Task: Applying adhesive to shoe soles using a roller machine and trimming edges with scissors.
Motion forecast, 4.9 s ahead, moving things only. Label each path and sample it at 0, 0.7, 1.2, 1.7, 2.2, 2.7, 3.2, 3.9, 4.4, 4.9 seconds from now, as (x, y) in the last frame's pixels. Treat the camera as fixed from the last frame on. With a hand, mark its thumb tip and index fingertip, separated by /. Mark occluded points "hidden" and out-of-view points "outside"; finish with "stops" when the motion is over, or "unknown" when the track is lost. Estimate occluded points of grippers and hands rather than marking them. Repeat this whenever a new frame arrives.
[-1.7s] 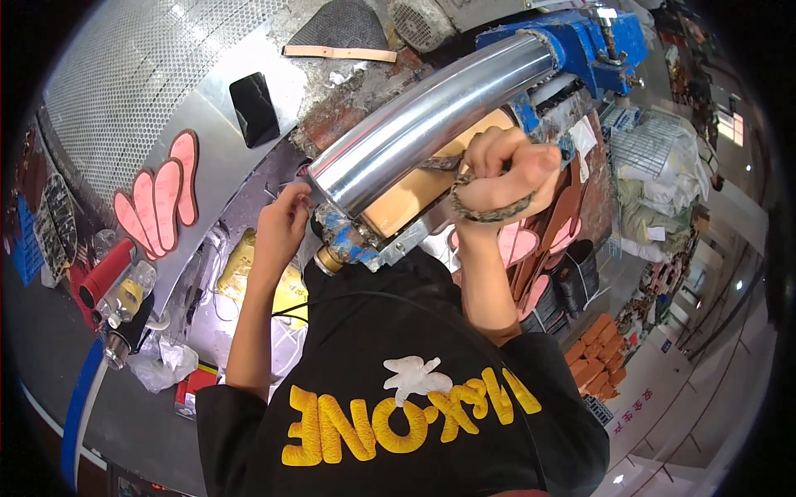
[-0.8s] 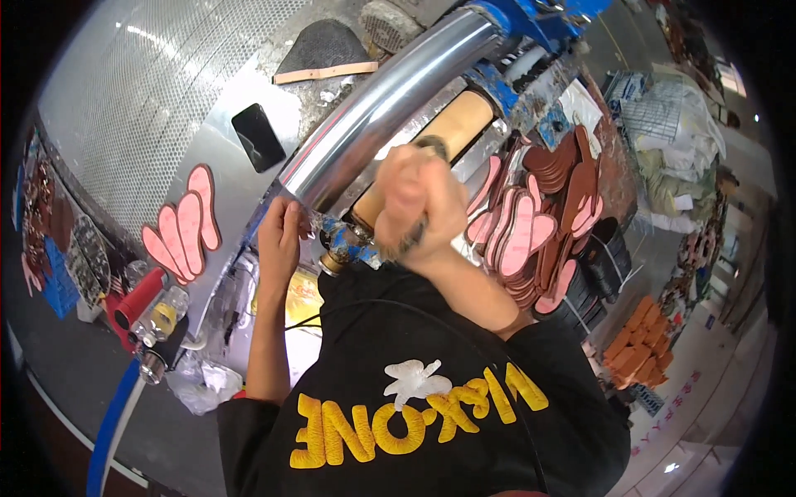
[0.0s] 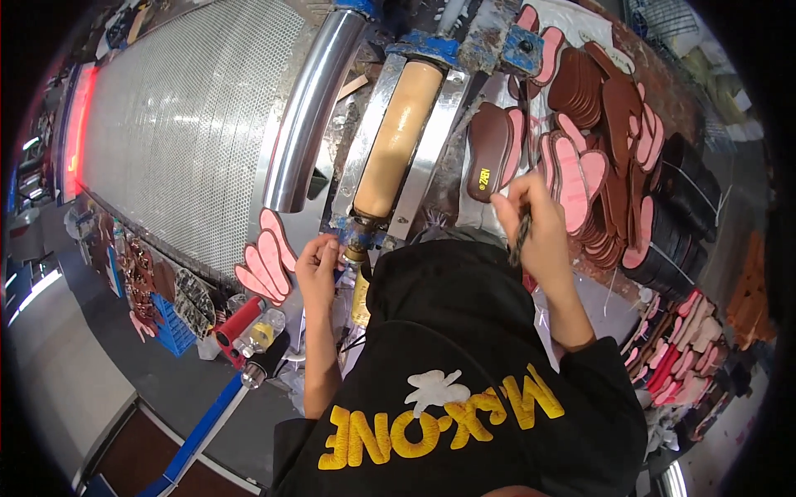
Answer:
metal scissors with wrapped handles: (522, 221) (513, 195) (524, 191) stops
left hand: (331, 240)/(337, 239) (328, 237)/(332, 229) (342, 240)/(337, 227) (344, 242)/(343, 233) (343, 241)/(341, 230) (355, 280)/(346, 252) (469, 230)/(464, 177) (426, 186)/(506, 208) (429, 217)/(498, 235) (512, 232)/(514, 223)
right hand: (498, 204)/(513, 198) (525, 202)/(518, 188) (440, 93)/(425, 84) (408, 98)/(405, 94) (426, 117)/(425, 120) (528, 58)/(511, 36) (524, 142)/(519, 128) (513, 228)/(505, 206) (501, 248)/(499, 236) (602, 252)/(585, 264)

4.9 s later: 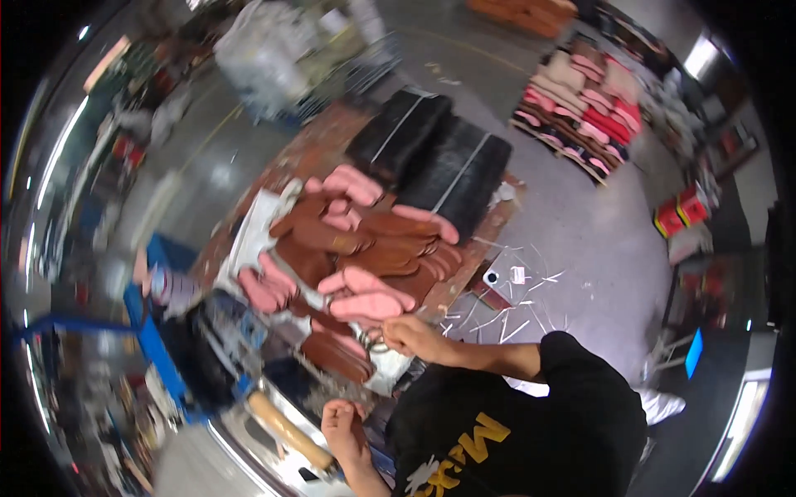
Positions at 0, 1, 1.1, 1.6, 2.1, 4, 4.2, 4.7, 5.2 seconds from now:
left hand: (346, 407)/(346, 399) (380, 372)/(386, 369) (386, 372)/(392, 368) (388, 352)/(399, 335) (378, 339)/(412, 310) (384, 387)/(398, 396) (340, 424)/(359, 433) (170, 393)/(180, 401) (175, 389)/(180, 392)
right hand: (386, 329)/(395, 345) (467, 311)/(465, 320) (476, 301)/(468, 307) (470, 311)/(461, 310) (440, 332)/(435, 319) (474, 303)/(477, 311) (458, 310)/(470, 311) (412, 341)/(418, 345) (372, 338)/(374, 343)

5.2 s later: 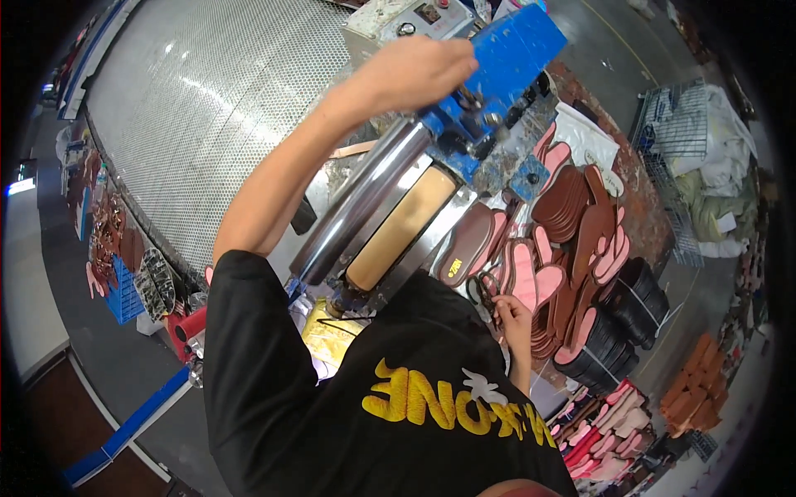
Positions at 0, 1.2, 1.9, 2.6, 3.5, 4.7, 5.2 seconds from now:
metal scissors with wrapped handles: (483, 292) (483, 292) (478, 276) (522, 316) (540, 312) (556, 293) (551, 324)
white plastic strap: hidden hidden hidden hidden hidden (532, 295) (530, 343)
left hand: (475, 67)/(458, 65) (525, 168)/(508, 159) (416, 39)/(404, 60) (413, 32)/(408, 47) (494, 326)/(488, 319) (503, 330)/(508, 297) (567, 312)/(584, 275)
right hand: (500, 302)/(494, 302) (491, 298)/(492, 289) (478, 278)/(483, 263) (545, 299)/(538, 297) (590, 330)/(591, 329) (601, 322)/(603, 320) (590, 324)/(594, 319)

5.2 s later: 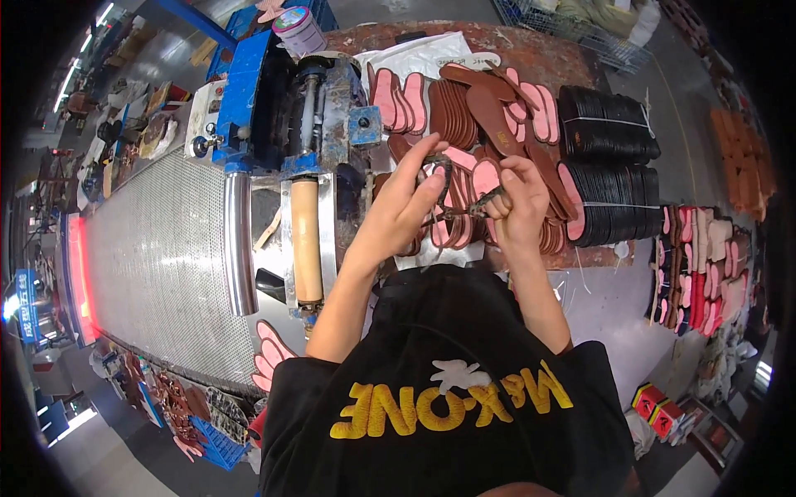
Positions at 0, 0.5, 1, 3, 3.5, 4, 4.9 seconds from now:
metal scissors with wrapped handles: (458, 205) (480, 183) (528, 184) hidden hidden (438, 223) (367, 67)
white plastic strap: (440, 236) (432, 219) (401, 269) outside hidden hidden hidden
left hand: (435, 180)/(431, 141) (431, 212)/(429, 179) (401, 259)/(389, 257) unknown
right hand: (507, 170)/(506, 164) (524, 160)/(512, 149) (584, 168)/(570, 166) (463, 261)/(452, 257) (459, 260)/(451, 258) (432, 216)/(420, 214) (380, 23)/(370, 23)

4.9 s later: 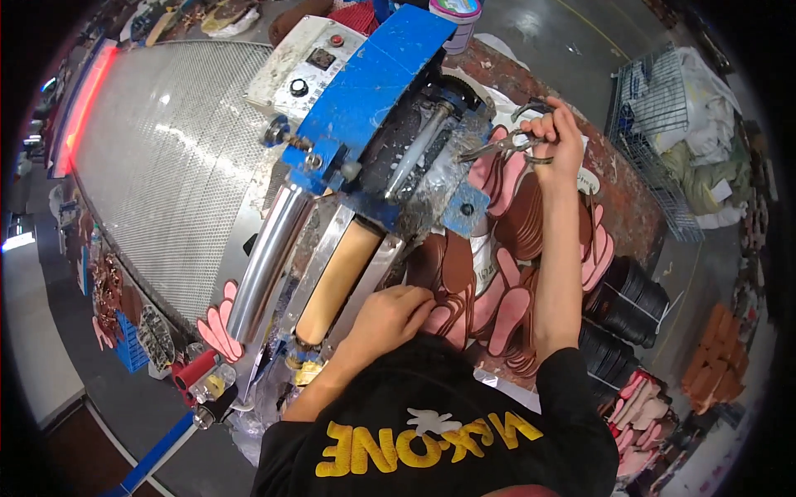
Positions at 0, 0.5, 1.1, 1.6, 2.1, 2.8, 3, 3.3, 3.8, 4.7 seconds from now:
metal scissors with wrapped handles: (510, 143) (498, 140) (506, 133) (498, 142) (476, 130) (433, 140) (435, 148) (459, 171) (475, 154) (472, 149)
left hand: (430, 305)/(429, 298) (426, 309)/(417, 303) (423, 313)/(413, 301) (422, 314)/(409, 303) (424, 311)/(414, 299) (426, 306)/(417, 297) (425, 304)/(415, 296) (425, 274)/(420, 277) (451, 132)/(486, 131) (461, 124)/(482, 116)
right hand: (558, 113)/(548, 102) (541, 94)/(528, 86) (541, 97)/(530, 88) (542, 101)/(533, 94) (537, 104)/(527, 89) (466, 136)/(474, 100) (464, 150)/(471, 112) (491, 181)/(509, 139) (496, 147)/(515, 121) (495, 140)/(510, 120)

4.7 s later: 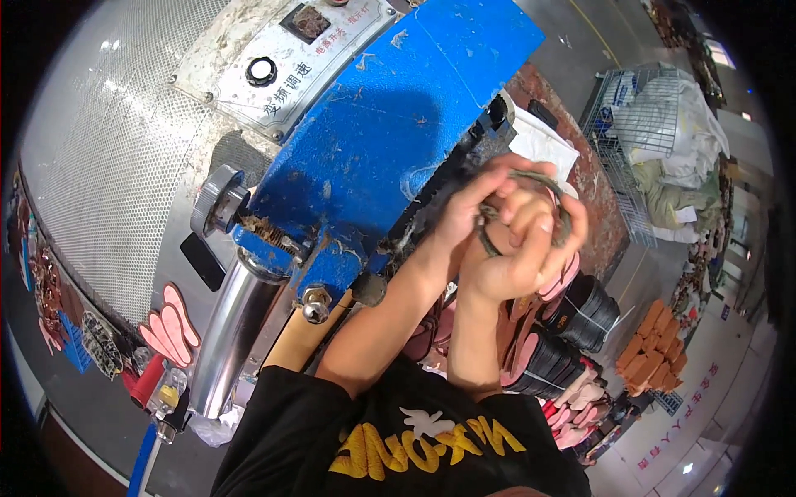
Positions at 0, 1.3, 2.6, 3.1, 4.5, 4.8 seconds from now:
metal scissors with wrapped handles: (504, 205) (501, 236) (453, 275) (442, 410) (451, 279) (442, 286)
left hand: (494, 162)/(521, 157) (500, 191)/(530, 199) (448, 243)/(484, 252) (425, 382)/(485, 343) (452, 246)/(474, 252) (435, 241)/(461, 250)
right hand: (543, 212)/(563, 188) (539, 252)/(559, 231) (470, 284)/(492, 268) (435, 414)/(451, 405) (484, 296)/(462, 273) (472, 277)/(442, 271)

